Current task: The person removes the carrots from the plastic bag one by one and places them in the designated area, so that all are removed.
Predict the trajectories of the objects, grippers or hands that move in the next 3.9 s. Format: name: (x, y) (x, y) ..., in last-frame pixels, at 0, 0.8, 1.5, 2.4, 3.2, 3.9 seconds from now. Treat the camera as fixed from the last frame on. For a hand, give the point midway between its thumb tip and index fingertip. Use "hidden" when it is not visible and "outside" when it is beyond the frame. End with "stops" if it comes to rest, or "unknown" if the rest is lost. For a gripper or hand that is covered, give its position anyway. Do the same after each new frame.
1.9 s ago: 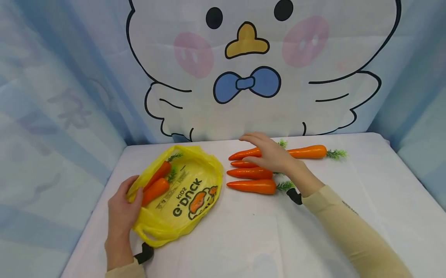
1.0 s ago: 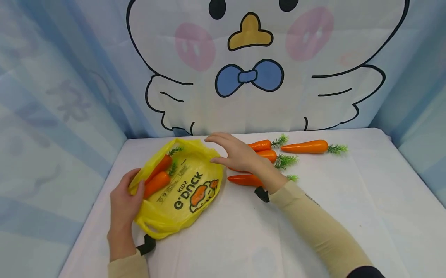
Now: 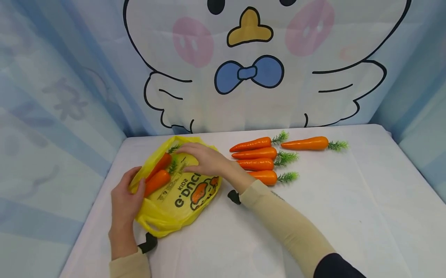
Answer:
orange toy carrot: (157, 181) (157, 181) (157, 181) (160, 185) (169, 188) (173, 187)
right hand: (182, 161) (174, 170) (165, 182) (166, 183) (175, 185) (181, 183)

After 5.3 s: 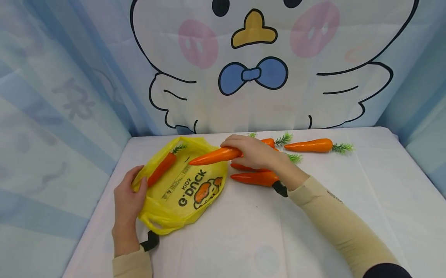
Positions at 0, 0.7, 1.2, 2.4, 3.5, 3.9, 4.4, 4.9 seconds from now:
orange toy carrot: (220, 155) (257, 150) (277, 147) (315, 151) (320, 158) stops
right hand: (227, 156) (263, 149) (285, 148) (320, 152) (326, 159) (325, 159) (326, 159) (316, 153)

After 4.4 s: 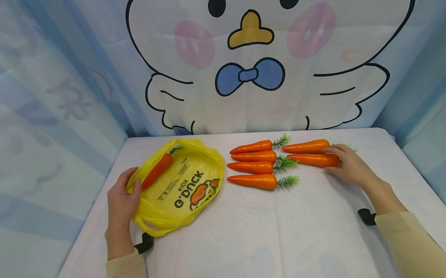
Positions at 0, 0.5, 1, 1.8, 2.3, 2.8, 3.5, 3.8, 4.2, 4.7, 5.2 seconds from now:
right hand: (323, 160) (313, 155) (302, 152) (267, 147) (241, 147) (214, 151) (188, 159) (181, 163) (175, 165) (170, 166) (168, 168)

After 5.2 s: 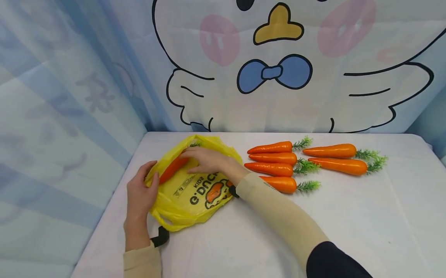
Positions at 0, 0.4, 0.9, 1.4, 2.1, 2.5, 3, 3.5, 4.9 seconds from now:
orange toy carrot: (175, 166) (175, 167) (174, 168) (176, 172) (181, 176) (183, 179) (185, 177) (189, 177) (238, 158)
right hand: (185, 165) (183, 166) (183, 166) (185, 166) (189, 170) (192, 173) (192, 172) (196, 172) (243, 159)

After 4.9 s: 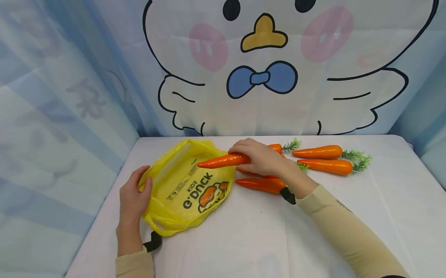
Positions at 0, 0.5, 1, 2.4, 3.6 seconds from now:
orange toy carrot: (228, 160) (252, 158) (275, 159) (328, 179) (330, 181)
right hand: (234, 162) (257, 160) (284, 161) (333, 180) (336, 181)

